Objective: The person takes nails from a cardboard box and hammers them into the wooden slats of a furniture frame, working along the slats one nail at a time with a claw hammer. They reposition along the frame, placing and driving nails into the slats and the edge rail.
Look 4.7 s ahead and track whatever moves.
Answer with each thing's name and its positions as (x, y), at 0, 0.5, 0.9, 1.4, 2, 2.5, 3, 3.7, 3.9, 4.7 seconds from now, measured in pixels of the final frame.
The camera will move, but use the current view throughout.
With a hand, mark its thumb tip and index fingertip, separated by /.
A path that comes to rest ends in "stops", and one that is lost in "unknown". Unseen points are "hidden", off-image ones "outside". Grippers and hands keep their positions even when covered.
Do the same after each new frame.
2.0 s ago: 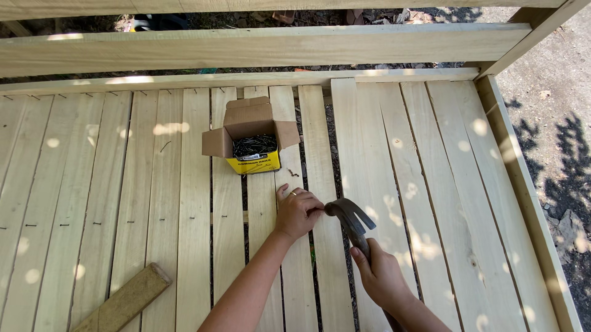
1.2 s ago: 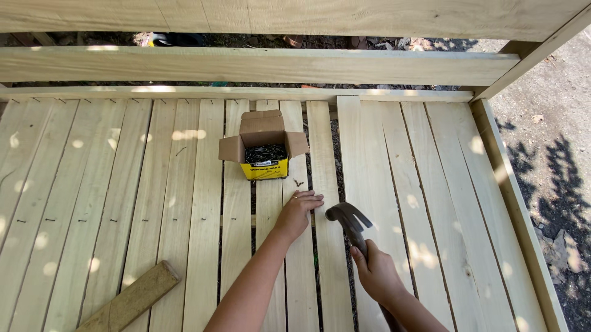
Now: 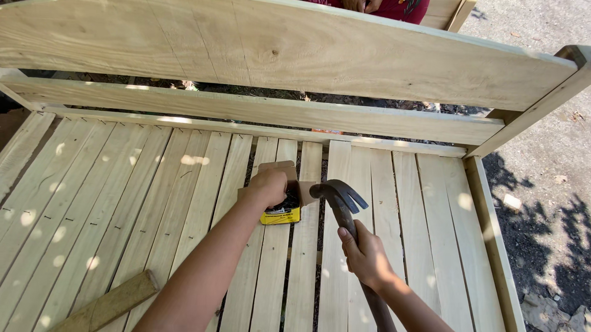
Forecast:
claw hammer with wooden handle: (356, 247) (350, 243) (358, 251) (400, 278) (407, 269) (406, 250) (405, 248) (412, 251) stops
small steel nail: hidden hidden (287, 201) (317, 243) hidden hidden hidden (352, 228) (348, 230) (310, 230)
left hand: (283, 196)/(281, 191) (270, 201)/(277, 199) (292, 204)/(286, 204) (321, 242)/(318, 242) (343, 236)/(347, 233) (345, 238)/(349, 236) (341, 237)/(343, 234) (351, 230)/(347, 228) (347, 229)/(346, 231) (312, 229)/(309, 222)
right hand: (340, 228)/(345, 241) (342, 217)/(337, 229) (349, 227)/(344, 236) (382, 257)/(391, 260) (391, 255)/(402, 248) (390, 242)/(402, 230) (389, 239)/(401, 227) (357, 233)/(357, 228) (352, 234)/(352, 229) (332, 230)/(337, 211)

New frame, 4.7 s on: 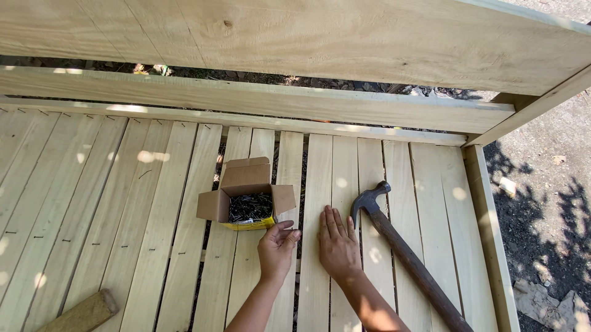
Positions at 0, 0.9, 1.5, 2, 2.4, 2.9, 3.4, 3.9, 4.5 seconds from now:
claw hammer with wooden handle: (408, 258) (408, 258) (408, 258) (408, 258) (408, 258) (400, 261) (376, 318) (371, 325) (359, 323)
small steel nail: (295, 231) (295, 258) (314, 260) (314, 263) (315, 268) (313, 264) (315, 264) (317, 266) (312, 261)
left hand: (297, 230)/(294, 223) (291, 255)/(289, 253) (312, 260)/(309, 260) (315, 261)/(310, 261) (318, 265)/(314, 265) (316, 262)/(312, 257) (315, 261)/(314, 258) (315, 264)/(313, 257) (314, 263)/(312, 253)
right hand: (320, 232)/(324, 209) (333, 274)/(330, 263) (320, 274)/(318, 256) (319, 275)/(318, 257) (355, 242)/(363, 226) (385, 254)/(399, 249) (367, 318)/(368, 326) (361, 327)/(368, 331) (351, 323)/(360, 319)

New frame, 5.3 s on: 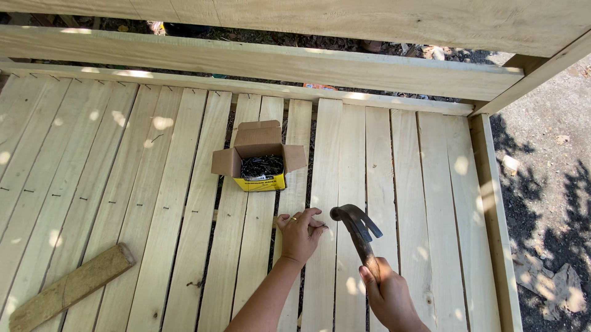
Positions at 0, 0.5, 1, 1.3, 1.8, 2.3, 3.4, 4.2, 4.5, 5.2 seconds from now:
claw hammer with wooden handle: (371, 266) (375, 273) (375, 281) (370, 269) (380, 278) (367, 232) (359, 218) (415, 269) (412, 271) (410, 268)
small steel nail: hidden hidden hidden hidden hidden hidden (288, 179) (341, 227) (342, 229) hidden
left hand: (325, 227)/(319, 215) (324, 246)/(317, 209) (324, 249)/(320, 211) (322, 251)/(320, 210) (322, 249)/(320, 207) (313, 209)/(312, 205) (288, 182)/(283, 182) (341, 226)/(340, 224) stops
right hand: (363, 267)/(368, 273) (367, 274)/(371, 279) (368, 286)/(373, 284) (363, 276)/(372, 281) (365, 277)/(375, 280) (355, 233)/(365, 242) (347, 200)/(344, 209) (400, 249)/(407, 259) (397, 251)/(405, 261) (395, 249)/(404, 258)

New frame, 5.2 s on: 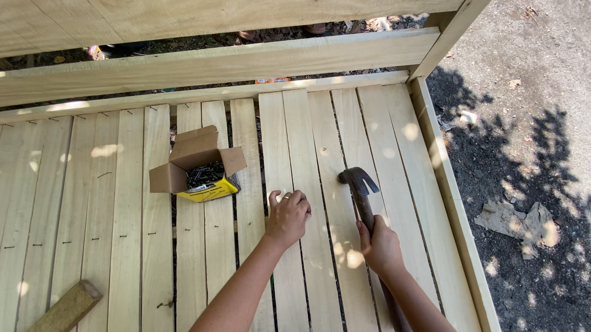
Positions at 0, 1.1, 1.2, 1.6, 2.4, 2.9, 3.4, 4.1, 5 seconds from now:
claw hammer with wooden handle: (372, 237) (377, 243) (376, 242) (376, 243) (376, 243) (376, 242) (376, 243) (376, 243) (376, 259)
left hand: (307, 213)/(306, 213) (306, 210)/(309, 204) (308, 211)/(307, 206) (306, 214)/(306, 209) (305, 212)/(307, 215) (309, 212)/(313, 213) (308, 212)/(307, 200) stops
right hand: (359, 222)/(369, 229) (360, 222)/(371, 229) (359, 221)/(371, 228) (360, 221)/(371, 227) (360, 223)/(371, 228) (359, 221)/(370, 227) (359, 221)/(371, 229) (358, 221)/(369, 228) (359, 248)/(368, 260)

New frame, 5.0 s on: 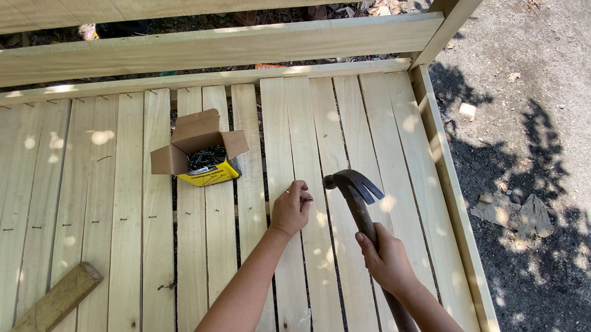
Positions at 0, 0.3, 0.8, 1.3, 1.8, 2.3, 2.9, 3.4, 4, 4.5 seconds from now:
claw hammer with wooden handle: (374, 244) (360, 248) (352, 247) (360, 242) (353, 246) (356, 232) (293, 185) (297, 195) (335, 192) (369, 196)
small steel nail: hidden hidden hidden hidden hidden hidden hidden hidden (279, 161) (340, 180)
left hand: (309, 200)/(304, 189) (309, 199)/(302, 189) (307, 202)/(302, 192) (310, 202)/(304, 190) (309, 230)/(305, 179) (310, 226)/(307, 175) (219, 150)/(214, 144) (212, 155)/(212, 148) (274, 160)/(270, 156) (339, 181)/(339, 176)
right hand: (357, 234)/(366, 246) (347, 245)/(357, 250) (341, 242)/(352, 249) (348, 239)/(361, 249) (343, 244)/(354, 246) (345, 227)/(356, 233) (273, 156)/(275, 172) (279, 163)/(279, 179) (310, 173)/(320, 167) (347, 179)/(358, 170)

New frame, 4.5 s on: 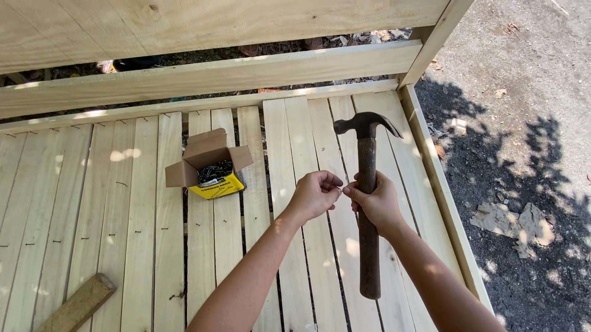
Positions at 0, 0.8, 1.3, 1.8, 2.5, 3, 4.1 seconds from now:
claw hammer with wooden handle: (368, 203) (382, 240) (384, 246) (385, 245) (385, 246) (398, 264) (389, 251)
small steel nail: (340, 189) (335, 202) (339, 206) (339, 206) stops
left hand: (339, 190)/(339, 186) (335, 206)/(332, 203) (340, 210)/(337, 206) (340, 209)/(337, 207) (343, 210)/(340, 210) (344, 214)/(339, 212) (323, 201)/(337, 187)
right hand: (346, 188)/(355, 179) (363, 216)/(368, 226) (367, 224)/(373, 233) (367, 225)/(373, 233) (366, 224)/(373, 234) (385, 258)/(394, 266) (374, 240)/(384, 251)

